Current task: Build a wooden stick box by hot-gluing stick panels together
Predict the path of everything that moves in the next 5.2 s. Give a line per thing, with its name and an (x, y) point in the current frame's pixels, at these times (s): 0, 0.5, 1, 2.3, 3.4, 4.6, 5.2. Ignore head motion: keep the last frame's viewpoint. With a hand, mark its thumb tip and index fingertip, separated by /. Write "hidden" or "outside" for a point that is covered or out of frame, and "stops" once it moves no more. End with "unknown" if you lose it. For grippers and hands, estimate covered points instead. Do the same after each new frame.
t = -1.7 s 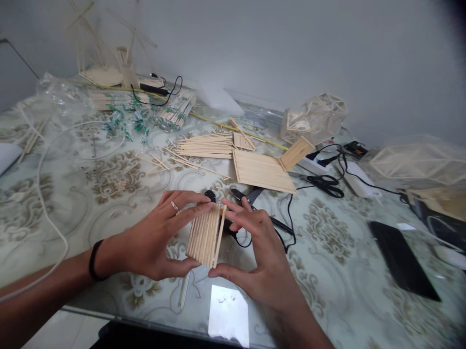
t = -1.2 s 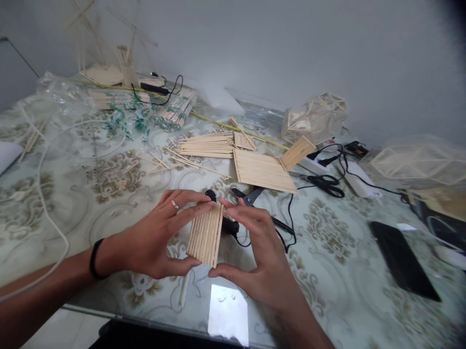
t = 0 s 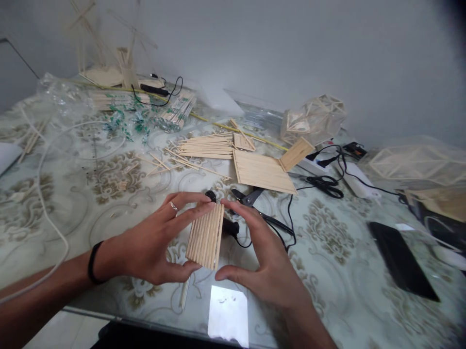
small wooden stick panel: (205, 236) (202, 240) (199, 245) (195, 245) (194, 245) (191, 246) (189, 262)
single wooden stick: (219, 238) (217, 241) (214, 246) hidden hidden hidden hidden
left hand: (197, 263)/(222, 206) (205, 279)/(224, 206) (202, 281)/(226, 214) (205, 275)/(220, 215) (202, 276)/(220, 213) (200, 284)/(219, 214) (190, 299)/(220, 230)
right hand: (208, 275)/(227, 202) (206, 273)/(225, 206) (204, 275)/(221, 211) (203, 271)/(220, 211) (201, 271)/(221, 212) (198, 280)/(216, 214) (222, 230)/(218, 227)

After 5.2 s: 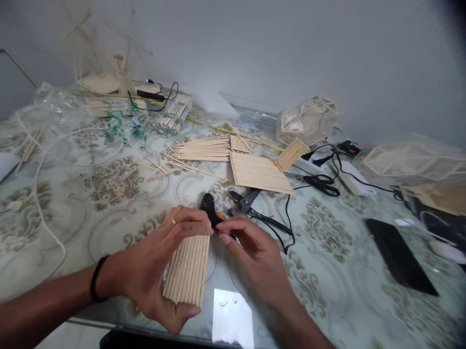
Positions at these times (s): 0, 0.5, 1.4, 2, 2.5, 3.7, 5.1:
small wooden stick panel: (188, 267) (197, 271) (192, 248) (188, 246) (189, 249) (197, 272) (197, 275)
left hand: (190, 304)/(217, 233) (199, 324)/(224, 247) (201, 277)/(206, 225) (196, 278)/(207, 223) (192, 284)/(207, 227) (198, 314)/(227, 241) (195, 330)/(224, 239)
right hand: (220, 233)/(216, 230) (216, 234)/(220, 267) (206, 268)/(197, 278) (198, 277)/(196, 280) (196, 276)/(202, 222) (225, 226)/(215, 230) (238, 215)/(233, 226)

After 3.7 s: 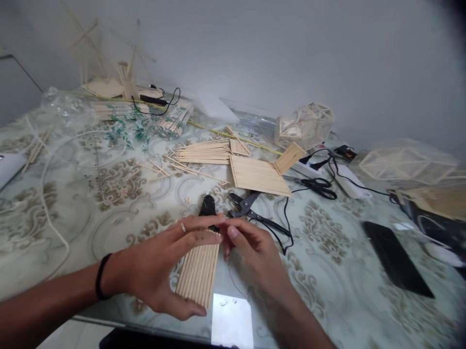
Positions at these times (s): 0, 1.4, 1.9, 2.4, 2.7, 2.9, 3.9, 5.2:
small wooden stick panel: (199, 269) (199, 272) (197, 267) (198, 272) (199, 271) (198, 267) (199, 270) (189, 235)
left hand: (200, 311)/(228, 239) (196, 326)/(225, 237) (196, 313)/(223, 233) (192, 323)/(229, 238) (195, 320)/(228, 238) (195, 312)/(224, 235) (196, 316)/(225, 238) (191, 252)/(207, 210)
right hand: (226, 226)/(216, 229) (238, 215)/(233, 226) (219, 241)/(220, 249) (218, 233)/(218, 244) (221, 235)/(222, 246) (238, 222)/(238, 247) (224, 232)/(226, 246) (226, 231)/(226, 232)

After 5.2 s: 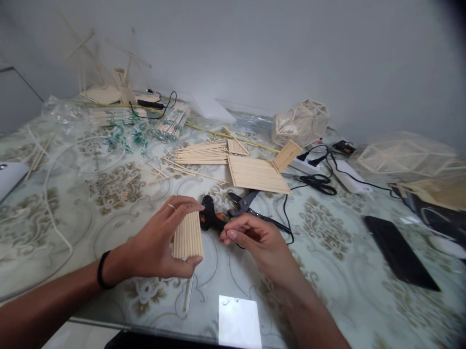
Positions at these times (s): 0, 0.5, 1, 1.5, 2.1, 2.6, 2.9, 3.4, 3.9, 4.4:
right hand: (225, 230)/(224, 231) (227, 225)/(223, 228) (233, 218)/(222, 232) (236, 229)/(250, 258) (233, 220)/(230, 226) (251, 212)/(240, 238) (239, 215)/(234, 222) (248, 213)/(233, 214) (245, 220)/(244, 235) (239, 221)/(240, 230)

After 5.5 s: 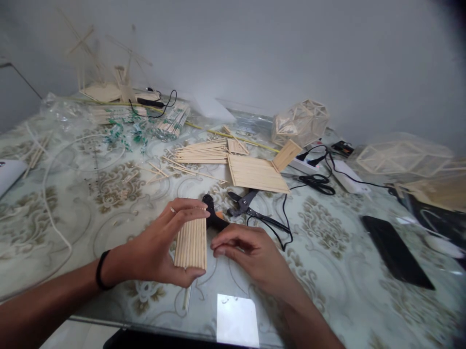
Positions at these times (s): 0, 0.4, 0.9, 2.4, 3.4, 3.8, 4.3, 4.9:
small wooden stick panel: (191, 241) (191, 243) (194, 250) (198, 226) (188, 238) (184, 236) (186, 240) (191, 237)
left hand: (199, 266)/(211, 217) (200, 272)/(212, 218) (203, 291)/(215, 220) (204, 249)/(201, 201) (196, 224)/(191, 234) (193, 219)/(186, 232) (194, 227)/(189, 236) (197, 222)/(196, 230)
right hand: (211, 248)/(211, 246) (216, 246)/(214, 220) (204, 302)/(211, 207) (207, 251)/(206, 254) (201, 253)/(218, 270) (190, 261)/(203, 271) (196, 255)/(209, 271) (204, 248)/(221, 268)

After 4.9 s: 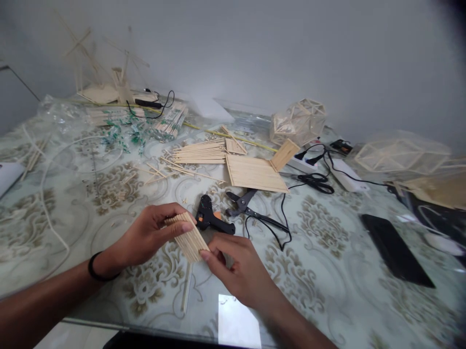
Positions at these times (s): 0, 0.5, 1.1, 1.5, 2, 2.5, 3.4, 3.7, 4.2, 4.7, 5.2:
small wooden stick panel: (189, 238) (186, 239) (185, 234) (186, 239) (191, 243) (191, 244) (195, 258) (197, 257) (195, 255) (205, 244) (210, 241)
left hand: (194, 223)/(193, 230) (190, 217)/(188, 233) (185, 211)/(187, 223) (189, 219)/(189, 234) (195, 224)/(196, 236) (194, 223)/(190, 239) (199, 236)/(194, 253) (200, 235)/(198, 250) (199, 238)/(200, 242) (191, 221)/(188, 233) (189, 214)/(180, 229)
right hand: (201, 249)/(219, 269) (199, 252)/(215, 270) (197, 251)/(196, 259) (194, 252)/(197, 255) (204, 247)/(219, 273) (202, 247)/(213, 273) (200, 251)/(224, 274) (201, 250)/(225, 272) (201, 251)/(220, 274) (210, 237)/(224, 262) (214, 232)/(227, 258)

